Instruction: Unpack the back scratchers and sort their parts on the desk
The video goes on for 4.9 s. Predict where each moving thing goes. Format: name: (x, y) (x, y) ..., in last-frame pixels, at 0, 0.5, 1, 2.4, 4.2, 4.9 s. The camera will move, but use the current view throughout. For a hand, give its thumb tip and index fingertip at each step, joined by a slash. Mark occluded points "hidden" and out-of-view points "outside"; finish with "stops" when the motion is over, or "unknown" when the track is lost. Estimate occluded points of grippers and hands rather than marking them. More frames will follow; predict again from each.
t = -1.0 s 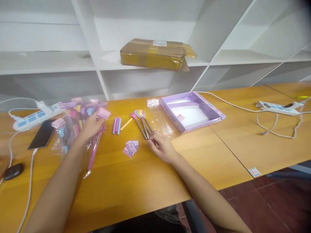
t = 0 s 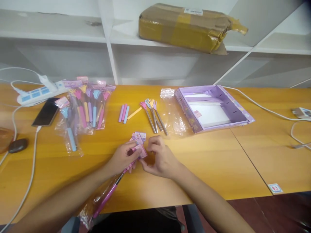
pink back scratcher with metal shaft: (120, 178) (120, 177) (119, 178) (150, 153) (162, 194) (156, 192)
pink handle grip: (104, 201) (106, 201) (103, 202) (139, 164) (143, 179) (140, 176)
clear plastic bag: (111, 185) (111, 184) (111, 184) (162, 141) (173, 114) (173, 114)
pink label card: (140, 149) (140, 148) (150, 142) (136, 140) stops
left hand: (144, 149)/(142, 153) (142, 148)/(142, 149) (142, 156)/(139, 155) (140, 176)/(147, 170) (144, 178)/(138, 177) (138, 162)/(136, 169)
right hand: (142, 160)/(144, 151) (150, 146)/(147, 146) (157, 139)/(156, 142) (171, 129)/(173, 133) (142, 183)/(144, 197) (142, 179)/(149, 192)

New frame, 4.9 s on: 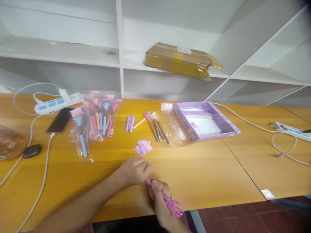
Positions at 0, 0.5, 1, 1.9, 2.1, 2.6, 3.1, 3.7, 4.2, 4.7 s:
pink back scratcher with metal shaft: (164, 197) (166, 195) (154, 192) (176, 148) (181, 139) (156, 123) stops
pink handle grip: (148, 181) (147, 177) (138, 159) (125, 133) (116, 115) (129, 121) (132, 124) stops
blue back scratcher with metal shaft: (105, 115) (105, 115) (105, 115) (105, 115) (105, 115) (105, 115) (105, 116) (104, 117) (138, 155) (131, 177)
blue handle grip: (104, 125) (104, 125) (104, 125) (104, 125) (104, 125) (104, 125) (103, 128) (101, 131) (117, 164) (118, 193)
clear plastic bag: hidden hidden hidden hidden hidden hidden hidden (104, 122) (138, 156) (133, 177)
pink label card: hidden hidden hidden hidden hidden hidden hidden hidden (164, 142) (152, 150)
left hand: (146, 167)/(144, 175) (147, 166)/(144, 172) (151, 167)/(142, 172) (125, 135)/(124, 133) (124, 125)/(120, 116) (129, 126)/(129, 120) (112, 116)/(108, 112) (105, 109)/(99, 103) (149, 158)/(155, 142) (150, 161)/(150, 156)
right hand: (151, 182)/(157, 196) (160, 180)/(157, 183) (135, 188)/(149, 196) unknown

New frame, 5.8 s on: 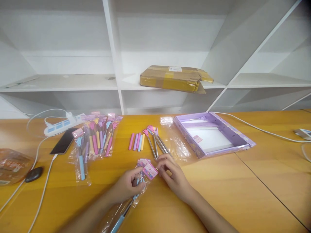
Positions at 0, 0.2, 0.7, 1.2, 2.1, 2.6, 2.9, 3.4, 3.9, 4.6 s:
blue back scratcher with metal shaft: (129, 206) (129, 207) (124, 206) (148, 199) (154, 178) (152, 176) (172, 219) outside outside (157, 141)
blue handle grip: (118, 225) (117, 225) (112, 224) (139, 222) (144, 190) (143, 187) (146, 198) (150, 220) (120, 151) (130, 145)
clear plastic bag: (125, 206) (125, 207) (124, 203) (153, 181) (178, 134) (176, 139) stops
pink label card: (150, 171) (150, 171) (149, 169) (144, 169) stops
left hand: (148, 186)/(149, 177) (148, 186)/(149, 179) (144, 184)/(147, 175) (150, 196)/(151, 188) (152, 206)/(154, 203) (151, 203)/(141, 196) (157, 215)/(151, 220) (159, 205)/(147, 211) (122, 149)/(119, 153) (127, 150)/(128, 143)
right hand: (161, 166)/(158, 171) (157, 169)/(154, 172) (155, 162)/(153, 164) (162, 158)/(163, 175) (182, 118)/(181, 120) (167, 148)/(167, 143) (153, 227)/(164, 230) outside outside (156, 136)/(157, 139)

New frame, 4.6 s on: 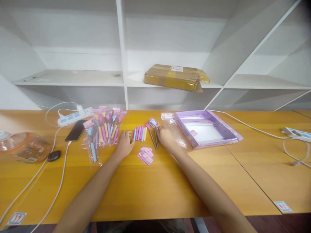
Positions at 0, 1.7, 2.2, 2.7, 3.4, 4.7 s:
pink back scratcher with metal shaft: hidden (138, 178) (136, 178) (135, 184) (141, 175) (150, 165)
pink handle grip: hidden (123, 193) (121, 189) (118, 191) (130, 187) (130, 179)
clear plastic bag: hidden (132, 184) (131, 185) (137, 186) (142, 175) (180, 130)
pink label card: hidden (157, 154) (157, 156) (163, 145) (146, 155) (146, 155)
left hand: (131, 140)/(132, 133) (151, 171)/(151, 157) (150, 174)/(153, 157) (151, 186)/(157, 176) (151, 169)/(151, 171) (149, 168)/(146, 180)
right hand: (157, 128)/(158, 131) (155, 153)/(156, 150) (162, 150)/(160, 153) (166, 142)/(166, 148) (159, 152)/(161, 165) (177, 111)/(179, 116)

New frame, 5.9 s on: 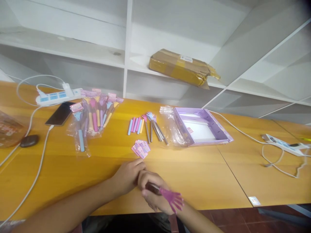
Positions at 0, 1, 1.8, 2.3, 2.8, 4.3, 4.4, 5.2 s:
pink back scratcher with metal shaft: (159, 191) hidden (152, 125) stops
pink handle grip: hidden (113, 123) (127, 123) stops
blue back scratcher with metal shaft: hidden hidden hidden hidden (136, 155) (131, 184) stops
clear plastic bag: hidden hidden hidden hidden (137, 152) (121, 190) stops
pink label card: hidden hidden hidden hidden (157, 143) (144, 154) stops
left hand: (144, 174)/(141, 177) (114, 128)/(114, 121) (102, 116)/(103, 113) (111, 116)/(107, 109) (136, 154)/(137, 148) (146, 171)/(148, 161) stops

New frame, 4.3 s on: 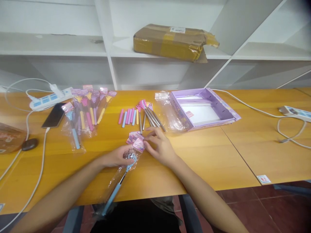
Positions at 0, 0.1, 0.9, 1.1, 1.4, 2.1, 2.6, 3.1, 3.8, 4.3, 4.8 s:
blue back scratcher with metal shaft: (124, 175) (124, 175) (123, 175) (121, 175) (119, 174) (117, 180) (152, 152) (148, 150) (146, 145) (142, 142) (158, 179)
blue handle grip: (112, 199) (112, 199) (110, 197) (107, 195) (104, 194) (102, 200) (146, 168) (141, 154) (140, 160) (137, 159) (142, 165)
clear plastic bag: (119, 181) (119, 181) (117, 181) (115, 180) (113, 181) (115, 183) (156, 128) (169, 116) (174, 94) (168, 113) (168, 113)
left hand: (137, 162)/(143, 151) (137, 162)/(143, 152) (136, 162)/(142, 151) (135, 161)/(143, 150) (134, 162)/(139, 154) (131, 168)/(140, 160) (137, 176)/(147, 164) (145, 170)/(149, 151) (145, 165)/(147, 164) (142, 158)/(141, 163) (145, 169)/(142, 169)
right hand: (146, 142)/(143, 142) (144, 143)/(143, 143) (144, 143)/(144, 144) (144, 142)/(145, 144) (143, 141)/(144, 145) (147, 136)/(145, 130) (156, 117)/(159, 118) (170, 106)/(173, 105) (172, 86)/(173, 89) (170, 98)/(172, 89) (139, 169)/(144, 174)

